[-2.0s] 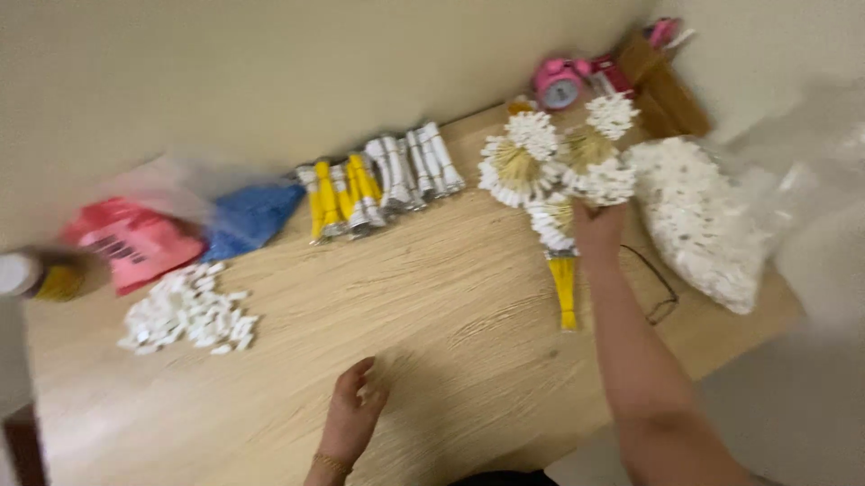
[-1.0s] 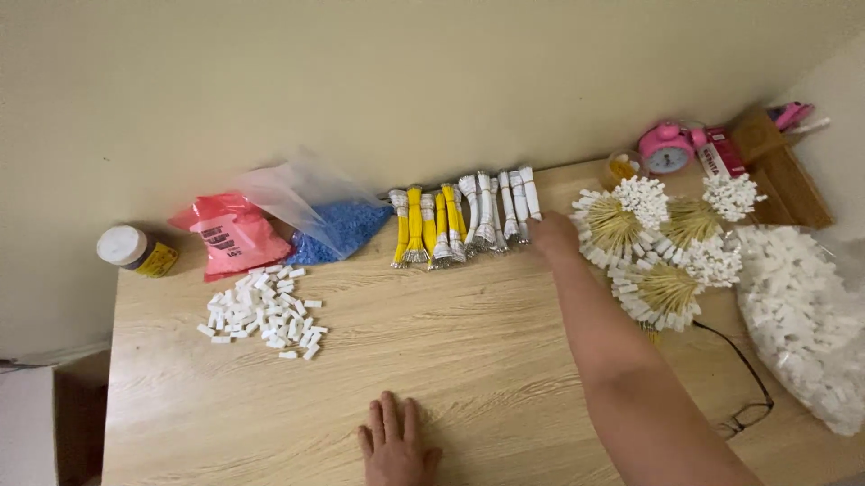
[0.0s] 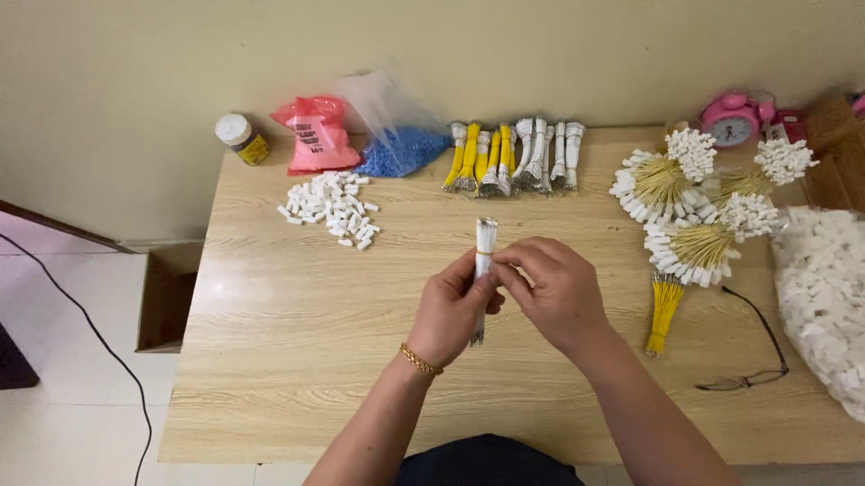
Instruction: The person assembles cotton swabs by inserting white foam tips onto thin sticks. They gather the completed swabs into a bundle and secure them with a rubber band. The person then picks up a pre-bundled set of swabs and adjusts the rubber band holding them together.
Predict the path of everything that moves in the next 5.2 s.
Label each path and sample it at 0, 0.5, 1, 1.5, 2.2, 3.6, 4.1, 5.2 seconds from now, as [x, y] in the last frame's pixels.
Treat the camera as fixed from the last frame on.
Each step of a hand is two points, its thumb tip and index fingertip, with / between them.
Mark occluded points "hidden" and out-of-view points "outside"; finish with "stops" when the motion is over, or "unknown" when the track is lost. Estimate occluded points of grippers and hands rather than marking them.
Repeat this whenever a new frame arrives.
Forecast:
bundle of white wires with metal tips: [482, 277] [478, 282] [470, 294] [466, 278] [478, 279] [465, 270] [469, 279] [468, 262]
left hand: [496, 275]/[487, 249] [491, 288]/[480, 251] [483, 286]/[477, 263] [480, 281]/[466, 248] [487, 275]/[479, 250] [476, 274]/[464, 235] [479, 281]/[477, 249] [465, 277]/[462, 235]
right hand: [495, 262]/[495, 259] [493, 266]/[496, 266] [502, 258]/[502, 267] [478, 258]/[481, 260] [501, 257]/[509, 266] [478, 246]/[478, 248] [479, 255]/[488, 258] [496, 277]/[486, 267]

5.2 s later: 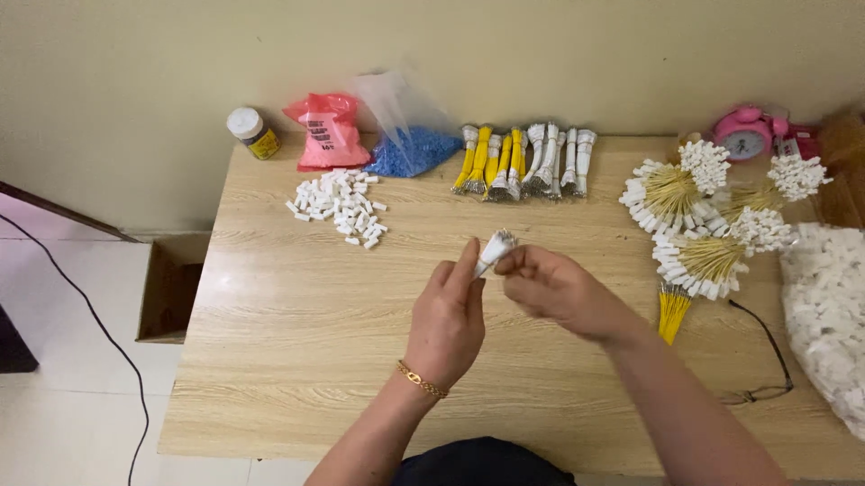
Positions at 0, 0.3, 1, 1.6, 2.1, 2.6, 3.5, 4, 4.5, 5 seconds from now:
bundle of white wires with metal tips: [480, 267] [468, 267] [459, 285] [457, 264] [463, 287] [468, 268] [476, 299] [493, 304] [477, 301] [478, 298]
thin tan rubber band: [492, 266] [489, 275] [468, 251] [468, 255] [491, 250] [496, 252] [560, 262] [595, 267] stops
left hand: [476, 282]/[474, 240] [457, 280]/[465, 245] [461, 273]/[472, 248] [460, 275]/[457, 238] [467, 287]/[473, 253] [461, 284]/[466, 251] [471, 308]/[490, 299] [495, 300]/[478, 276] [491, 305]/[489, 273] [492, 301]/[495, 272]
right hand: [508, 284]/[498, 273] [505, 294]/[498, 296] [488, 264]/[492, 252] [490, 266]/[487, 272] [508, 253]/[507, 245] [512, 253]/[508, 251] [583, 272]/[583, 267] [491, 282]/[488, 271] [486, 287]/[488, 282] [489, 280]/[491, 288]

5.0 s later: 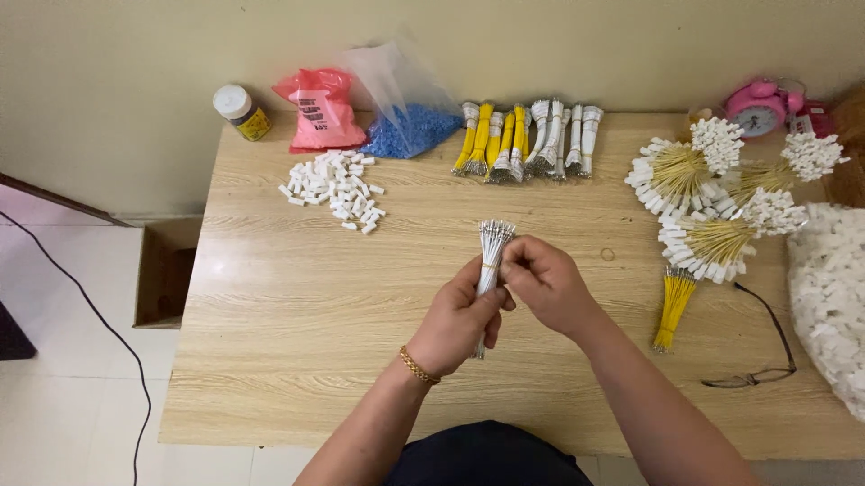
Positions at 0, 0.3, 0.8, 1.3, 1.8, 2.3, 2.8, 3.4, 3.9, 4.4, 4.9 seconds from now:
bundle of white wires with metal tips: [487, 286] [478, 277] [487, 267] [488, 268] [487, 267] [492, 275] [489, 265] [489, 247] [487, 268] [457, 286] [463, 269]
thin tan rubber band: [489, 265] [482, 258] [488, 263] [489, 262] [490, 258] [498, 257] [493, 259] [495, 260] [522, 267] [481, 277] [470, 280]
left hand: [501, 289]/[504, 258] [493, 281]/[488, 248] [493, 283]/[476, 238] [490, 286]/[477, 243] [485, 284]/[478, 239] [495, 281]/[486, 234] [492, 281]/[482, 236] [478, 270]/[478, 226] [474, 286]/[483, 249] [457, 289]/[475, 260] [465, 284]/[463, 251]
right hand: [499, 267]/[501, 275] [507, 261]/[509, 269] [491, 265]/[494, 262] [500, 270]/[502, 273] [496, 263]/[499, 262] [515, 260]/[513, 261] [498, 261]/[508, 264] [524, 279]/[523, 266] [568, 228]/[559, 230] [510, 257]/[503, 265] [480, 280]/[479, 281]

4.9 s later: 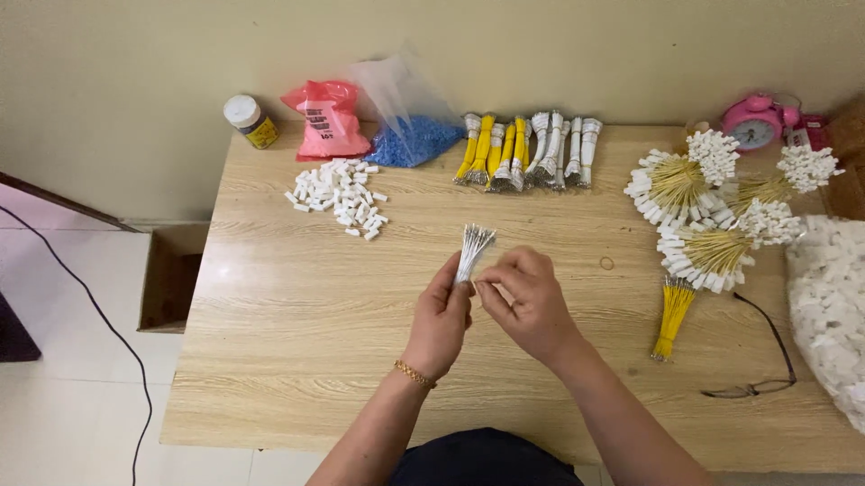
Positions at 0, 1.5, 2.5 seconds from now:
bundle of white wires with metal tips: [464, 273] [466, 307] [483, 292]
thin tan rubber band: [470, 281] [556, 261] [602, 258]
left hand: [466, 287]/[464, 255] [465, 322]/[472, 302] [497, 327]/[464, 289]
right hand: [480, 282]/[479, 284] [553, 252]/[552, 251] [471, 295]/[475, 280]

